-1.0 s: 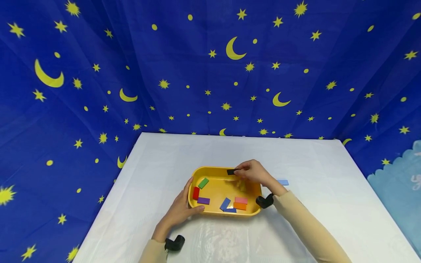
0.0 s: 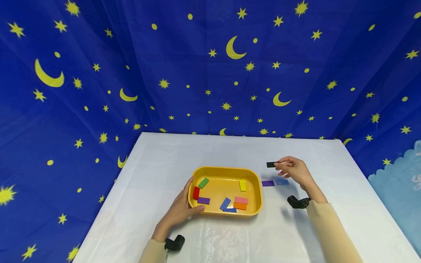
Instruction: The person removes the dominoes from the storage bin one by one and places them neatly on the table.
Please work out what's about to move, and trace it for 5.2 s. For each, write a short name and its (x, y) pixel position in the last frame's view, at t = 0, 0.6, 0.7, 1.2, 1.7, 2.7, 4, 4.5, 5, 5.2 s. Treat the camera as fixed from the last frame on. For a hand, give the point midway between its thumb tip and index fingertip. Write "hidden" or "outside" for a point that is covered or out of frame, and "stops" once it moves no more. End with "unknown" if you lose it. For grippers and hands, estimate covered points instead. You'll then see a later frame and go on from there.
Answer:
black domino: (271, 164) (282, 169) (284, 170) (292, 175) (294, 179) stops
right hand: (275, 164) (287, 167) (289, 168) (296, 173) (298, 177) (299, 181) (303, 176) (280, 163) (237, 174) (228, 183)

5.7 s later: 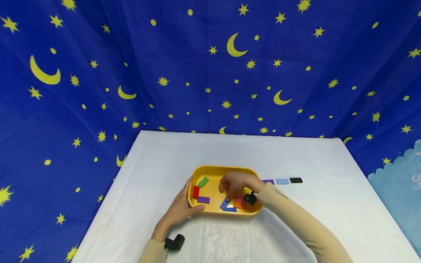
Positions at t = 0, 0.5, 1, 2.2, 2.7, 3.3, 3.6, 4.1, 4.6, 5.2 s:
blue domino: (225, 204) (224, 204) (222, 200) (219, 194) (221, 186) (237, 175) (250, 167) (279, 160) (297, 165) (309, 175)
right hand: (223, 197) (224, 202) (223, 200) (221, 194) (223, 186) (239, 174) (252, 166) (281, 157) (301, 162) (313, 172)

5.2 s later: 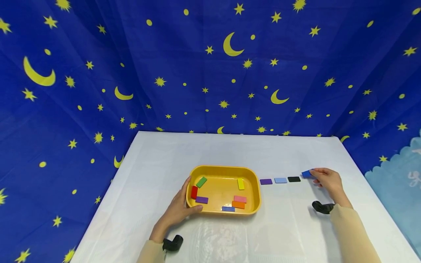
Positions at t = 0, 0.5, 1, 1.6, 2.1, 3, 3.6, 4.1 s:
right hand: (311, 170) (312, 175) (313, 178) (313, 179) (314, 179) (313, 173) (247, 164) (211, 177)

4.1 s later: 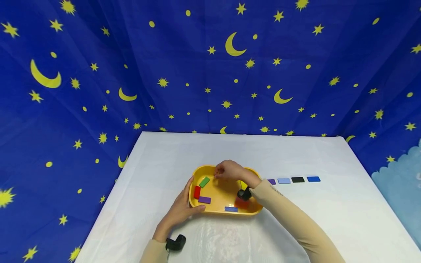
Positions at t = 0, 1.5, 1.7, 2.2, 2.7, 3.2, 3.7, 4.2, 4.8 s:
green domino: (205, 182) (207, 184) (207, 185) (208, 186) (211, 184) (216, 180) (230, 174) (251, 170) (270, 178)
right hand: (214, 177) (208, 185) (209, 186) (211, 188) (214, 185) (218, 179) (231, 172) (253, 167) (274, 177)

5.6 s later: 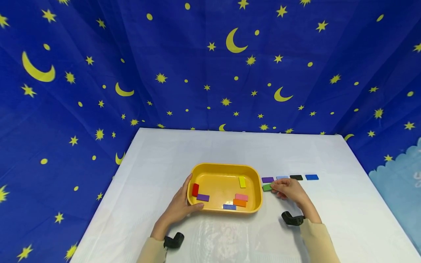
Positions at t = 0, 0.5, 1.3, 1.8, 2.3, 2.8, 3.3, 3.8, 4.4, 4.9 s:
right hand: (270, 186) (271, 189) (273, 191) (273, 191) (270, 184) (232, 175) (209, 186) (207, 193) (204, 193) (208, 192)

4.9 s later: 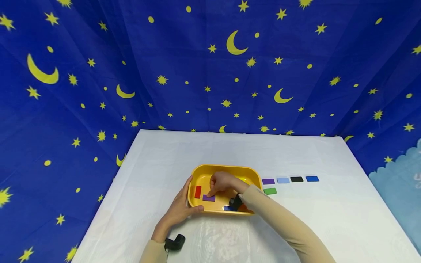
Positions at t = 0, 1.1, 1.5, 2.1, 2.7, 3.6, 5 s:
purple domino: (209, 198) (214, 194) (213, 194) (213, 194) (214, 192) (221, 184) (267, 172)
right hand: (209, 194) (217, 196) (217, 197) (217, 197) (217, 195) (223, 184) (270, 171)

